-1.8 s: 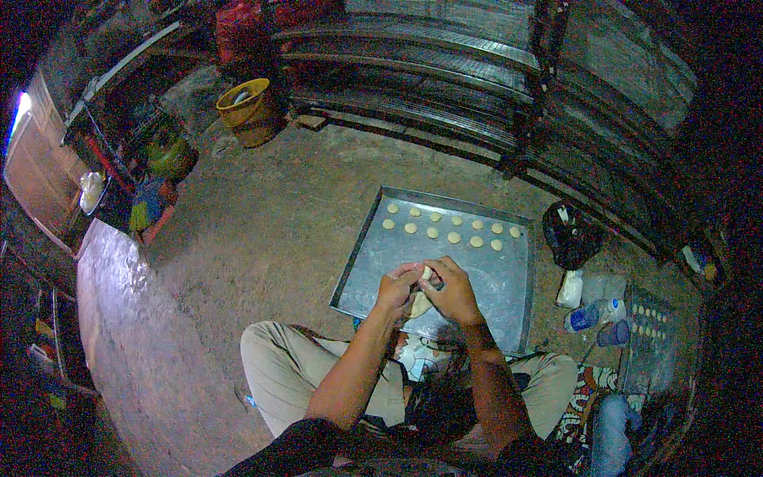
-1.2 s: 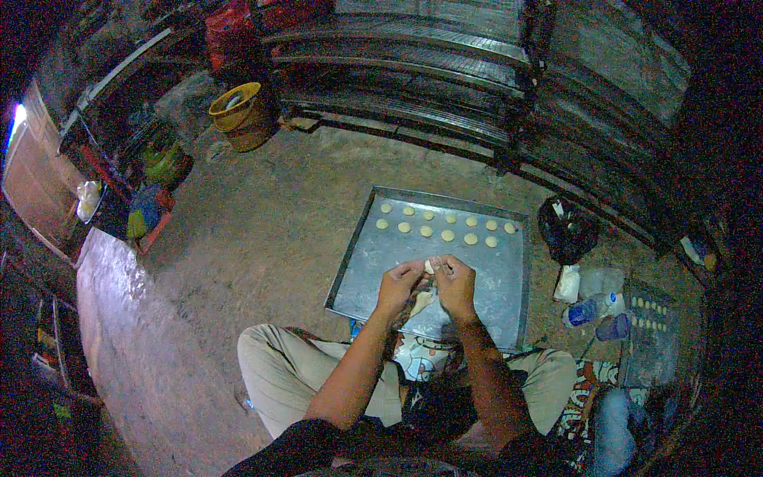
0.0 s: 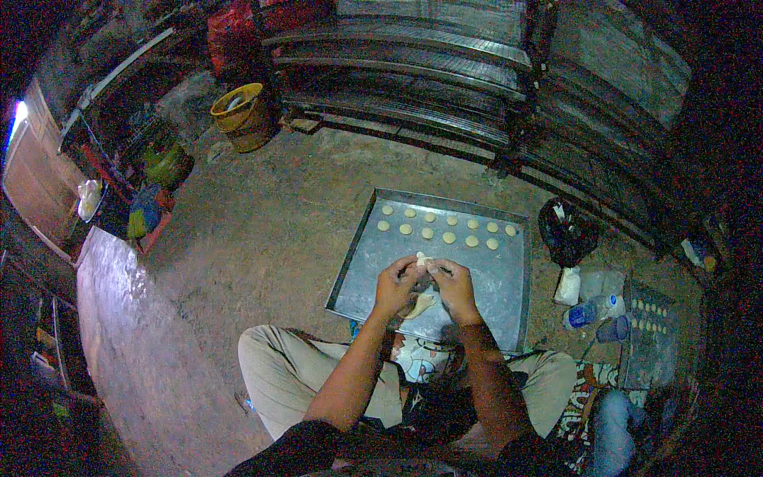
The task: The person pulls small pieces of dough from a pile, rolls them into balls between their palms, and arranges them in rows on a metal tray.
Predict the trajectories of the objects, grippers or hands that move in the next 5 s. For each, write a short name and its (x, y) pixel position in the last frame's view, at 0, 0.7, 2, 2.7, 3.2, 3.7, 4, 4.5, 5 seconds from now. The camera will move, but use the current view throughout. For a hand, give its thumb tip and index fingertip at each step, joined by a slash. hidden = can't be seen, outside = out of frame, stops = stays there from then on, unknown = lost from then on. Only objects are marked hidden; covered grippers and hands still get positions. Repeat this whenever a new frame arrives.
small dough piece: (421, 259) (427, 265) (427, 272) (417, 270) (426, 276) (432, 268) (418, 263) (425, 265) (429, 270)
left hand: (420, 268)/(416, 260) (416, 265)/(420, 264) (421, 269)/(424, 276) (412, 265)/(413, 266) (417, 270)/(422, 273) (422, 266)/(426, 271) (410, 259)/(413, 264) (419, 266)/(420, 266) (422, 265)/(420, 254)
right hand: (429, 268)/(427, 267) (429, 268)/(434, 267) (423, 286)/(425, 266) (424, 283)/(424, 260) (422, 285)/(428, 267) (432, 269)/(434, 265) stops

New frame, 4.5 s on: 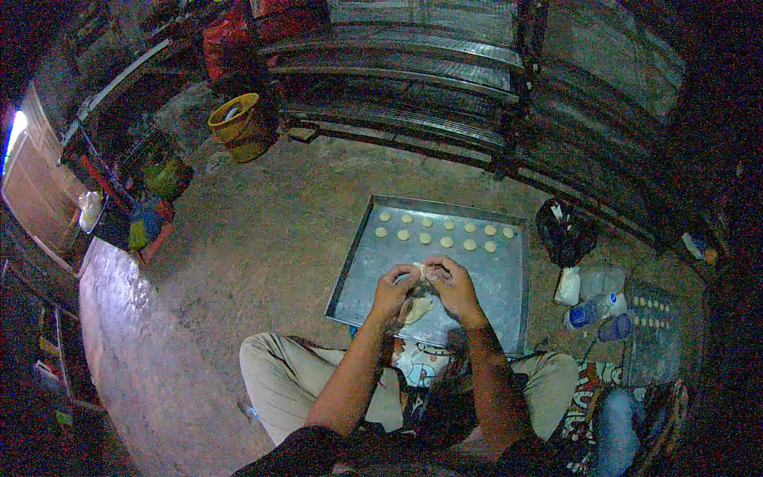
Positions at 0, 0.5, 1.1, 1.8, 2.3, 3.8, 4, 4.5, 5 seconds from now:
left hand: (416, 272)/(418, 272) (419, 271)/(416, 260) (415, 271)/(414, 265) (429, 277)/(428, 262) (437, 284)/(435, 261) (425, 273)/(429, 264) (439, 282)/(439, 268) (413, 267)/(426, 266) (402, 262)/(415, 263)
right hand: (427, 273)/(425, 266) (428, 274)/(424, 271) (428, 268)/(420, 266) (426, 273)/(416, 277) (432, 268)/(426, 274) (433, 271)/(422, 271) (435, 268)/(427, 268) (421, 274)/(416, 272) (418, 276)/(408, 278)

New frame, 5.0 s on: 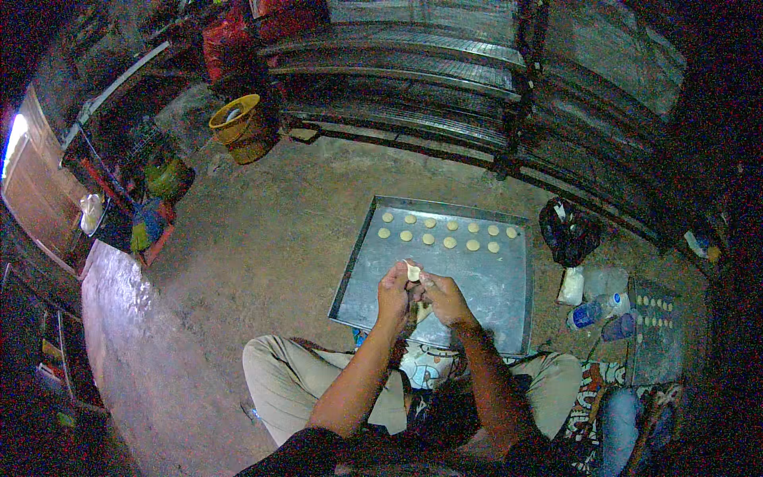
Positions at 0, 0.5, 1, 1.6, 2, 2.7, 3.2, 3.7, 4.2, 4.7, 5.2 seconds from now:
small dough piece: (414, 272) (429, 269) (431, 269) (421, 273) (426, 269) (439, 270) (432, 276) (423, 271) (433, 275) stops
left hand: (405, 263)/(418, 264) (430, 273)/(436, 263) (421, 268)/(440, 264) (414, 267)/(425, 266) (422, 268)/(435, 266) (436, 275)/(450, 264) (430, 271)/(436, 262) (423, 273)/(430, 267) (427, 271)/(440, 270) (435, 276)/(440, 268) (438, 285)/(436, 263)
right hand: (421, 277)/(412, 279) (433, 269)/(430, 271) (427, 274)/(421, 280) (421, 276)/(412, 278) (429, 275)/(420, 270) (438, 269)/(430, 276) (435, 273)/(425, 283) (431, 269)/(420, 280) (436, 271)/(423, 275) (441, 268)/(430, 272) (434, 276)/(424, 282)

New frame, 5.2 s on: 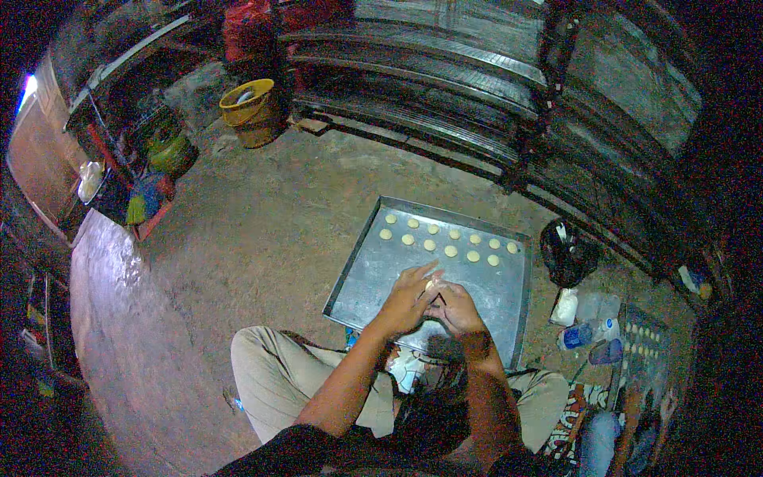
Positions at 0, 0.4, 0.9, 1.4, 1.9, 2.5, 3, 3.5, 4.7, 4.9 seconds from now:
small dough piece: (432, 284) (448, 290) (434, 297) (422, 303) (409, 309) (420, 312) (426, 312) hidden (430, 321) (431, 321)
left hand: (439, 293)/(438, 270) (435, 286)/(417, 261) (399, 269)/(432, 267) (408, 280)/(440, 284) (382, 268)/(410, 255) (409, 276)/(417, 259) (414, 285)/(428, 276) (404, 286)/(438, 276) (412, 284)/(449, 273) (421, 286)/(452, 276)
right hand: (435, 283)/(424, 288) (451, 276)/(440, 282) (429, 282)/(435, 263) (423, 291)/(432, 264) (415, 290)/(419, 269) (450, 285)/(442, 263) (399, 280)/(424, 268) (394, 310)/(402, 279) (468, 276)/(451, 263) (445, 281)/(448, 273)

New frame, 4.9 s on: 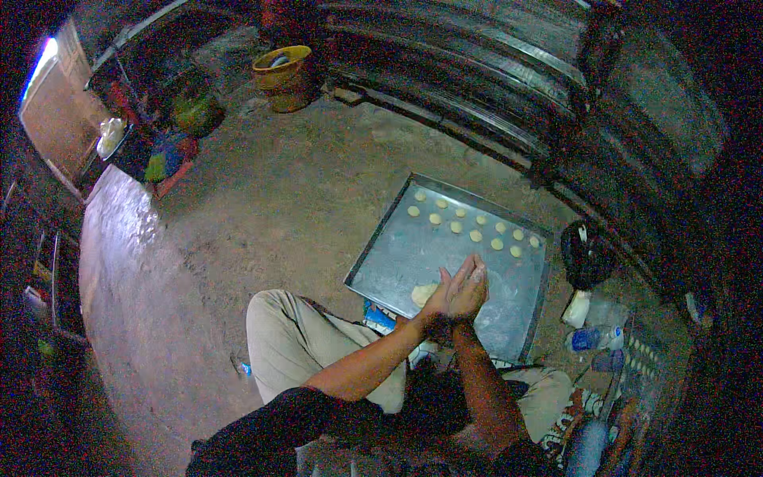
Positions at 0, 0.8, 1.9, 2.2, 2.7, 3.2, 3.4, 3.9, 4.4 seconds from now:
small dough piece: (452, 302) (457, 304) (432, 286) (445, 293) (532, 259) (535, 278) (534, 259) stops
large dough lump: (424, 295) (424, 295) (424, 295) (424, 295) (445, 299) (458, 290) (451, 289) (457, 284) (456, 279)
left hand: (446, 265)/(476, 260) (445, 264)/(475, 257) (405, 242)/(420, 235) (434, 252)/(441, 250) (449, 304)/(447, 282) (457, 283)/(453, 285) (446, 277)/(444, 285) (454, 304)/(446, 271) (444, 269)/(460, 272)
right hand: (470, 263)/(472, 256) (490, 265)/(464, 259) (432, 288)/(433, 277) (450, 284)/(449, 282) (534, 256)/(531, 250) (535, 276)/(540, 274) (532, 260)/(535, 259) (527, 264)/(532, 259) (508, 264)/(516, 248)

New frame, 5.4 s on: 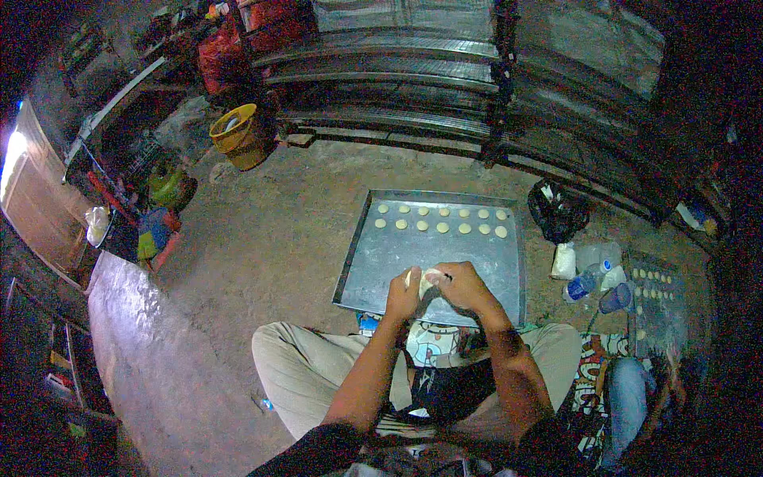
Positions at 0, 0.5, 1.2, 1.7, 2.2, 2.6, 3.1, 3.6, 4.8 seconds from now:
large dough lump: (422, 283) (437, 287) (444, 288) (444, 280) (441, 279) (427, 281) (446, 298) stops
small dough piece: hidden hidden hidden hidden hidden (466, 261) (454, 261) (445, 270) (430, 273)
left hand: (419, 270)/(425, 277) (443, 299)/(439, 288) (441, 281)/(447, 285) (445, 280)/(443, 279) (449, 280)/(446, 279) (433, 279)/(430, 278) (437, 273)/(434, 260) (444, 273)/(442, 268) (429, 271)/(428, 273)
right hand: (433, 281)/(432, 273) (437, 290)/(437, 282) (451, 272)/(449, 274) (447, 278)/(447, 275) (452, 263)/(446, 271) (467, 254)/(463, 259) (457, 262)/(449, 256) (445, 266)/(446, 267) (443, 276)/(440, 261)

